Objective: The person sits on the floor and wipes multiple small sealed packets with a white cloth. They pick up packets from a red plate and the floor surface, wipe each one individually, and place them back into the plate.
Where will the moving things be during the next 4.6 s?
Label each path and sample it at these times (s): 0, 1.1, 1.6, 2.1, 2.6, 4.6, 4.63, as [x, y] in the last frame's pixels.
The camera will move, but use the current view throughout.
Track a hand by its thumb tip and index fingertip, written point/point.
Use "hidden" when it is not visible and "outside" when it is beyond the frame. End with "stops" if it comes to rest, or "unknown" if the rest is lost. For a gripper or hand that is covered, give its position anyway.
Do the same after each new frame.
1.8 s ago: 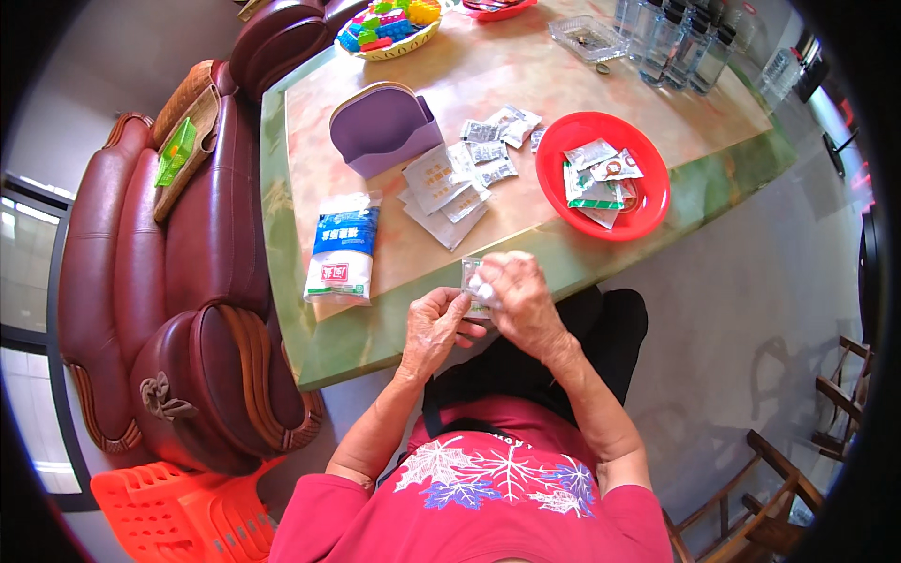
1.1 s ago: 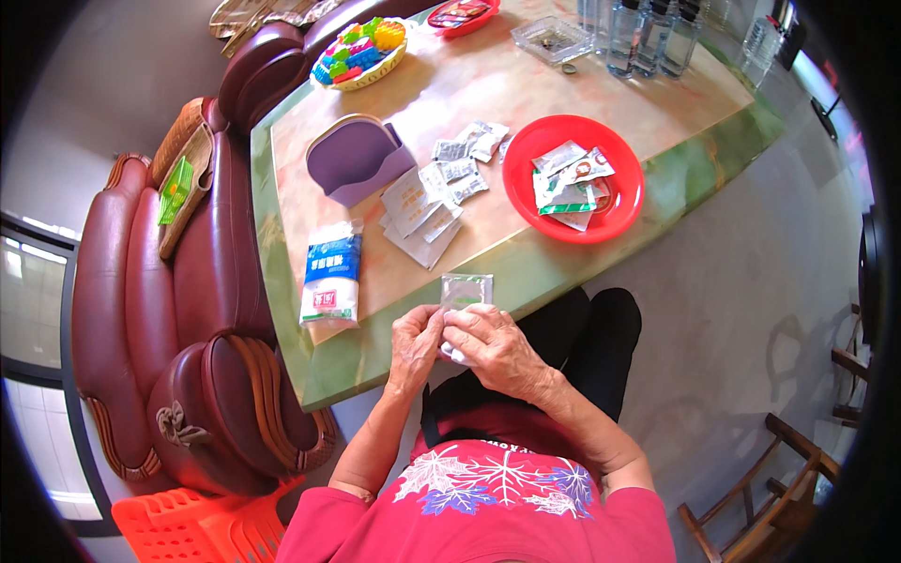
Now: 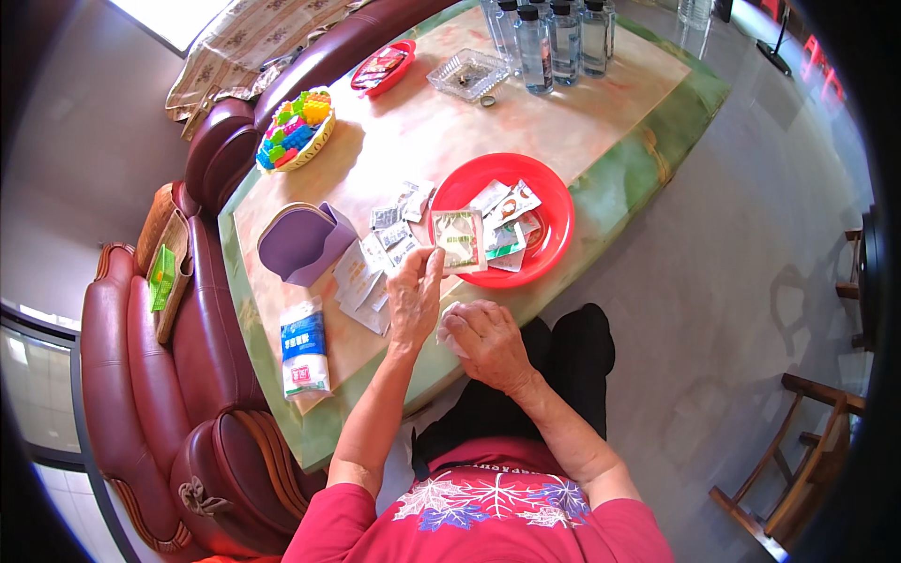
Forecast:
crumpled white cloth: [450, 327] [459, 326] [460, 324] [451, 317] [443, 309] [430, 384] [428, 380]
large white packet with orange lettering: [358, 269] [351, 273] [403, 354] [428, 355] [431, 357] [441, 346] [441, 345]
left hand: [440, 255]/[439, 254] [369, 293]/[365, 282] [412, 386]/[411, 377] [432, 392]/[434, 384] [435, 394]/[437, 384] [444, 392]/[436, 382] [443, 392]/[436, 382]
right hand: [454, 338]/[451, 319] [463, 338]/[455, 317] [470, 333]/[457, 316] [456, 339]/[441, 312] [449, 327]/[430, 304] [435, 381]/[420, 364] [431, 379]/[419, 362]

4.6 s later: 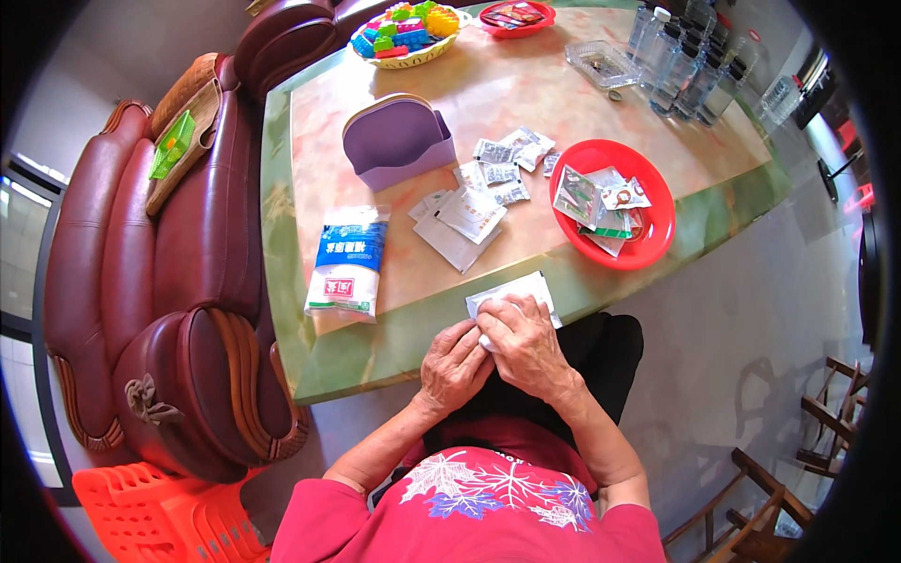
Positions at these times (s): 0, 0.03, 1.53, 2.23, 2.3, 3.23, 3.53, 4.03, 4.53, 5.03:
crumpled white cloth: [487, 339] [486, 334] [563, 301] [544, 297] [551, 303] [521, 251] [513, 267] [518, 259] [577, 255] [530, 264]
large white packet with orange lettering: [512, 303] [512, 302] [525, 317] [519, 321] [523, 322] [509, 311] [499, 313] [511, 316] [524, 318] [512, 326]
left hand: [491, 352]/[489, 339] [490, 351]/[488, 339] [515, 352]/[528, 332] [518, 347]/[536, 335] [517, 345]/[538, 335] [487, 275]/[518, 270] [483, 276]/[523, 276] [472, 265]/[525, 266] [508, 289]/[530, 275] [505, 291]/[521, 280]
right hand: [492, 338]/[484, 315] [489, 334]/[482, 312] [562, 326]/[556, 294] [541, 324]/[536, 292] [550, 330]/[544, 300] [516, 274]/[523, 236] [497, 322]/[498, 280] [485, 290]/[487, 261] [585, 243]/[594, 218] [517, 275]/[520, 247]

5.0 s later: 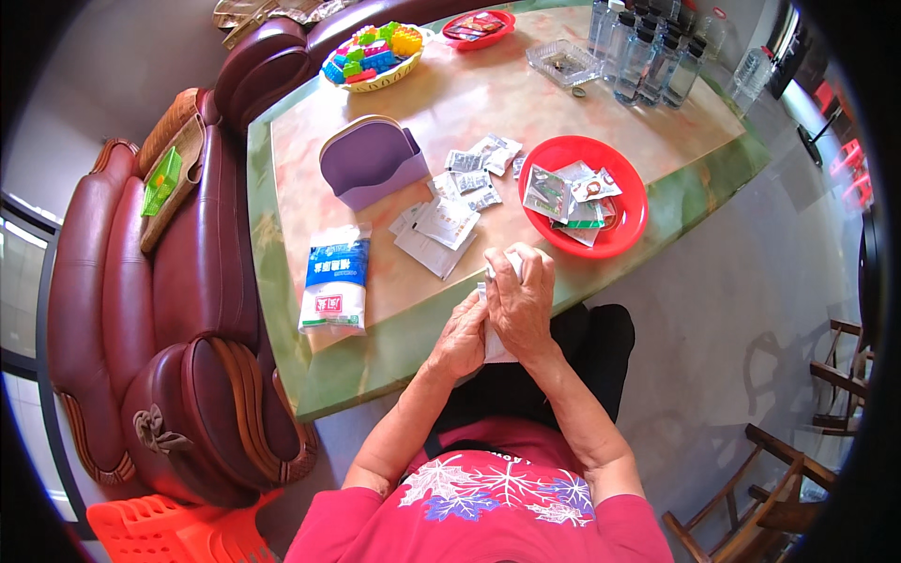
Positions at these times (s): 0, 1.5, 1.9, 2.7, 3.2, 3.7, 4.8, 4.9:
crumpled white cloth: [507, 265] [516, 291] [482, 359] [498, 356] [523, 301] [487, 346] [506, 322] [508, 329]
large white packet with orange lettering: [498, 327] [500, 318] [505, 308] [509, 306] [499, 304] [501, 294] [490, 288] [494, 291]
left hand: [488, 294]/[503, 281] [474, 282]/[508, 275] [472, 282]/[506, 284] [477, 284]/[507, 283] [484, 285]/[500, 273] [470, 282]/[502, 281] [492, 293]/[498, 275] [501, 302]/[502, 280]
right hand: [496, 276]/[494, 249] [508, 322]/[510, 285] [485, 363]/[474, 338] [500, 368]/[491, 347] [522, 331]/[517, 296] [492, 355]/[486, 329] [517, 338]/[507, 308] [516, 344]/[508, 317]

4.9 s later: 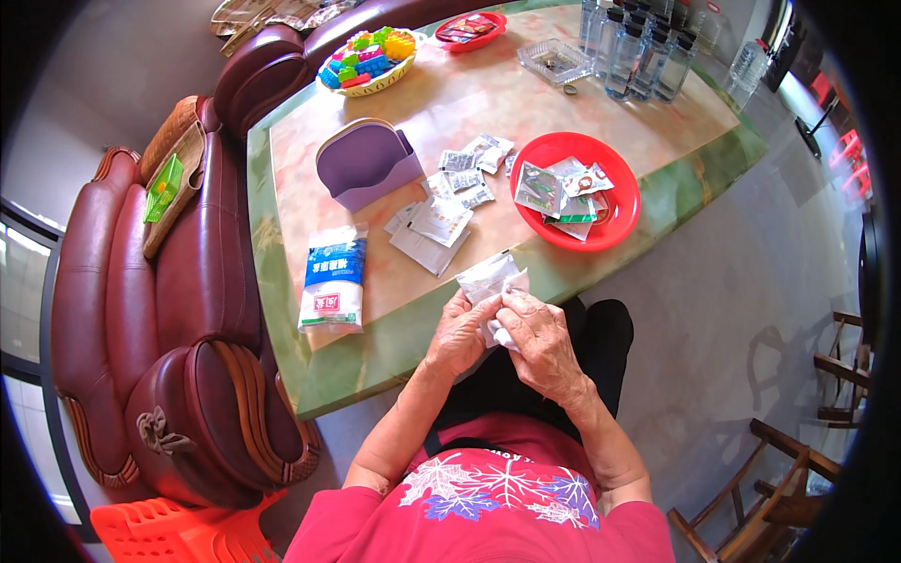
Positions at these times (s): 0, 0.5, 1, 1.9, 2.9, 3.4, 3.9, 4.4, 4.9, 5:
crumpled white cloth: [503, 324] [502, 306] [483, 292] [491, 290] [484, 361] [479, 305] [507, 370] [533, 283] stops
large white packet with orange lettering: [489, 287] [489, 289] [493, 289] [489, 297] [498, 292] [495, 284] [497, 297] [492, 263] [561, 193] [572, 193]
left hand: [495, 297]/[497, 276] [495, 300]/[499, 277] [490, 298]/[497, 276] [470, 282]/[498, 273] [475, 287]/[485, 274] [456, 278]/[495, 276] [481, 290]/[487, 275] [484, 253]/[477, 234] [557, 192]/[540, 163] [570, 195]/[552, 159]
right hand: [512, 339]/[502, 312] [506, 326]/[499, 293] [490, 320]/[475, 282] [497, 313]/[490, 278] [492, 373]/[482, 340] [488, 325]/[474, 294] [512, 393]/[499, 362] [536, 299]/[535, 272] [530, 304]/[532, 284] [529, 305]/[529, 288]

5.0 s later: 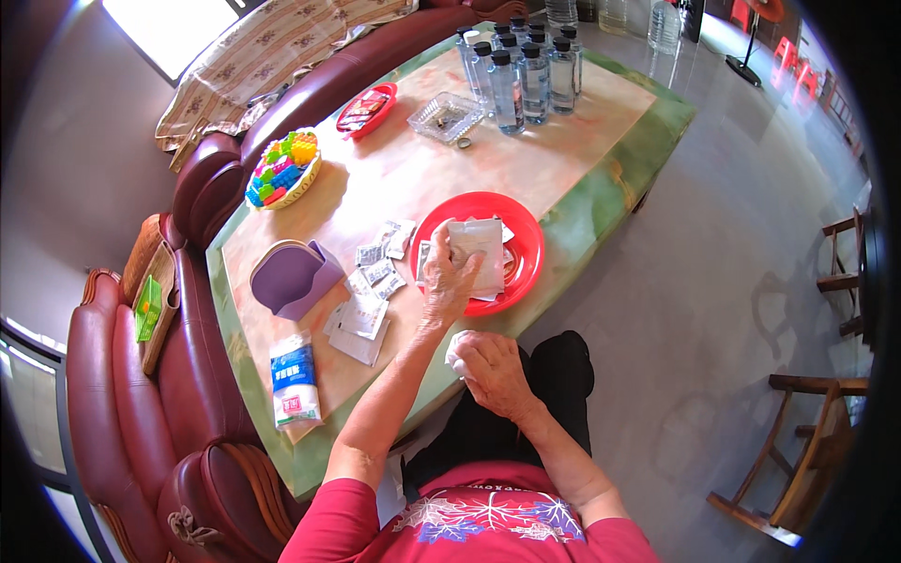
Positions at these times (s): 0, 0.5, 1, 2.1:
crumpled white cloth: [459, 350] [460, 354] [469, 364] [478, 342]
small white packet: [363, 314] [363, 314] [363, 314] [426, 368]
left hand: [479, 255]/[455, 225] [458, 286]/[436, 247] [466, 289]/[450, 259] [431, 388]/[433, 377]
right hand: [465, 370]/[457, 356] [461, 374]/[458, 352] [470, 371]/[464, 350] [480, 358]/[478, 330]

